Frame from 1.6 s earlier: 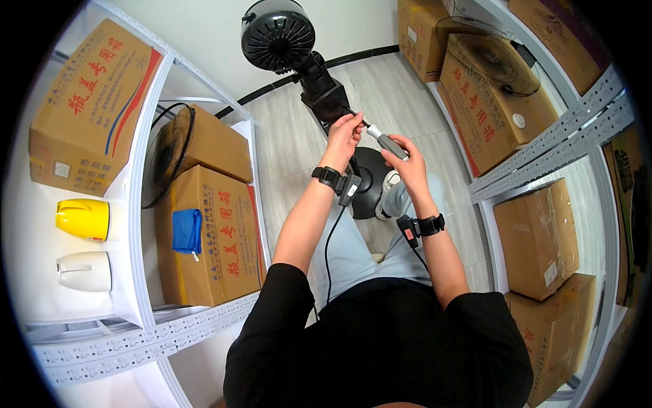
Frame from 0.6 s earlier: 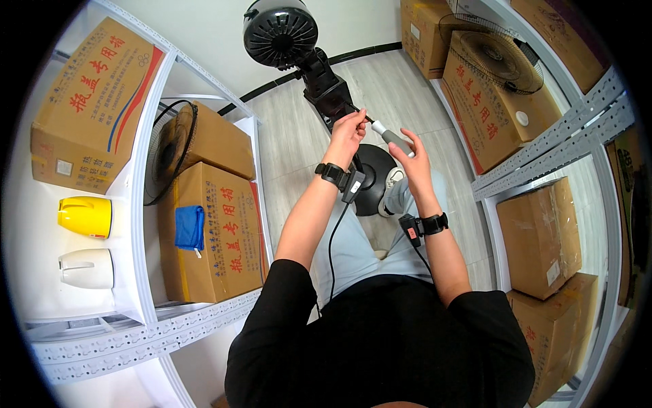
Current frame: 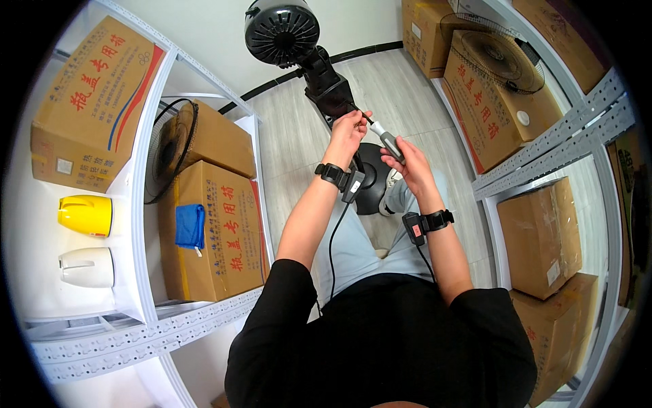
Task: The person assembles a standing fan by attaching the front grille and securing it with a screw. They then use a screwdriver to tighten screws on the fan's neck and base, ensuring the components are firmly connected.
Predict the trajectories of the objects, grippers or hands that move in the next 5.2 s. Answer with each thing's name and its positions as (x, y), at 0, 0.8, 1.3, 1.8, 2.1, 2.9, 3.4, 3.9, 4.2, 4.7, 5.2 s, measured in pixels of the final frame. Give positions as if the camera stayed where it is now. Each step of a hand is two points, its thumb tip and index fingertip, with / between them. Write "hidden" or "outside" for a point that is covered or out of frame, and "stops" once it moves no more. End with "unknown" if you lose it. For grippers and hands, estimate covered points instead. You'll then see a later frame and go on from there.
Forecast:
gray and white screwdriver: (384, 135) (399, 150) (373, 124) (357, 119) (356, 117) (354, 117) (356, 118) (359, 119) stops
left hand: (360, 111)/(362, 111) (347, 117)/(352, 118) (299, 113)/(306, 111) (309, 88)/(312, 80) (309, 88)/(311, 80) (330, 88)/(337, 98) (333, 89)/(341, 94) stops
right hand: (392, 143)/(391, 136) (408, 162)/(411, 148) (383, 139)/(386, 122) (364, 135)/(371, 121) (365, 136)/(365, 118) (365, 137)/(366, 122) (363, 140)/(372, 122) (368, 139)/(377, 122) stops

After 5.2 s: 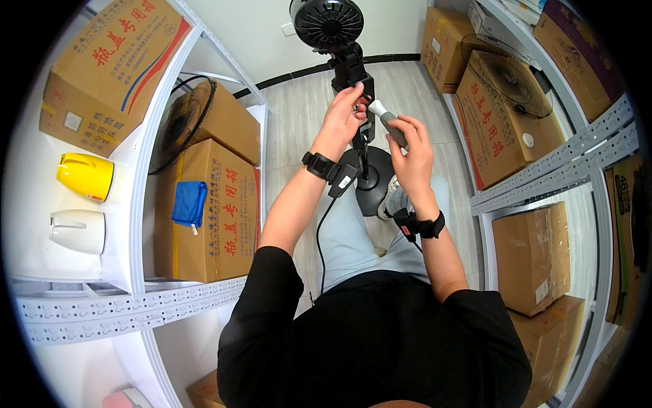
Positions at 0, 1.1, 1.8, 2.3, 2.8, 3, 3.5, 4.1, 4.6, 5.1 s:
gray and white screwdriver: (383, 114) (382, 115) (382, 115) (381, 116) (390, 124) (392, 130) (381, 115) stops
left hand: (357, 87)/(361, 89) (356, 87)/(357, 92) (356, 87)/(358, 90) (354, 87)/(356, 89) (345, 88)/(356, 87) (341, 87)/(356, 88) (350, 86)/(354, 88) (356, 87)/(357, 91) (358, 87)/(360, 90) (347, 87)/(358, 88)
right hand: (389, 135)/(398, 120) (387, 139)/(398, 122) (387, 139)/(400, 120) (385, 137)/(398, 121) (394, 145)/(406, 130) (398, 151)/(409, 135) (387, 135)/(398, 120) stops

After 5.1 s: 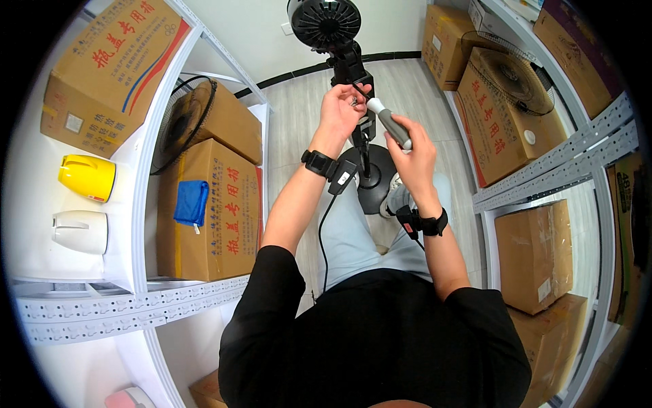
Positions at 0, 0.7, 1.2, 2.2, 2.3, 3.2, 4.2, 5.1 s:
gray and white screwdriver: (381, 111) (391, 134) (369, 145) (352, 152) (348, 154) (388, 154) (440, 156) (439, 160)
small metal screws: (354, 101) (332, 115) hidden hidden hidden hidden hidden hidden
left hand: (349, 85)/(359, 86) (329, 101)/(336, 99) (188, 205)/(201, 205) (197, 252)/(194, 247) (198, 254)/(194, 248) (177, 255)/(174, 253) (348, 103)/(351, 85) (333, 93)/(344, 75)
right hand: (389, 134)/(398, 120) (404, 157)/(412, 142) (380, 158)/(384, 143) (364, 164)/(369, 148) (361, 164)/(365, 149) (404, 164)/(403, 152) (462, 166)/(451, 164) (460, 168)/(448, 164)

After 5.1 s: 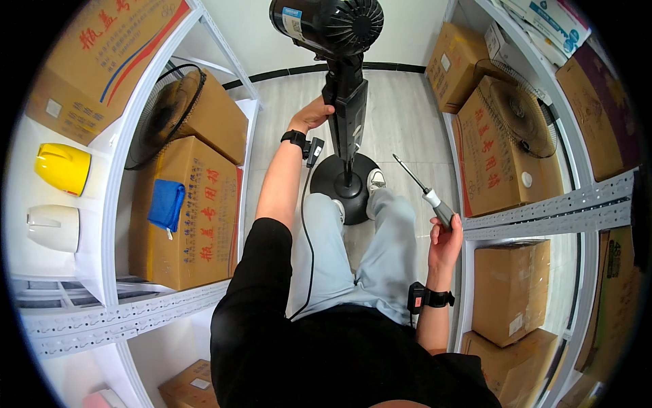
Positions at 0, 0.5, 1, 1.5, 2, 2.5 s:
gray and white screwdriver: (436, 202) (428, 196) (432, 195) (431, 196) (432, 196) (423, 189)
black standing fan: (345, 100) (345, 103) (345, 107) (344, 108) (338, 108) (330, 113)
left hand: (332, 110)/(346, 87) (336, 112)/(343, 84) (332, 124)/(349, 104) (340, 132)/(346, 110) (333, 144)/(343, 130) (326, 152)/(333, 134)
right hand: (457, 215)/(445, 208) (451, 208)/(440, 206) (454, 207)/(441, 204) (452, 207)/(440, 203) (452, 209)/(441, 208) (440, 199)/(432, 198)

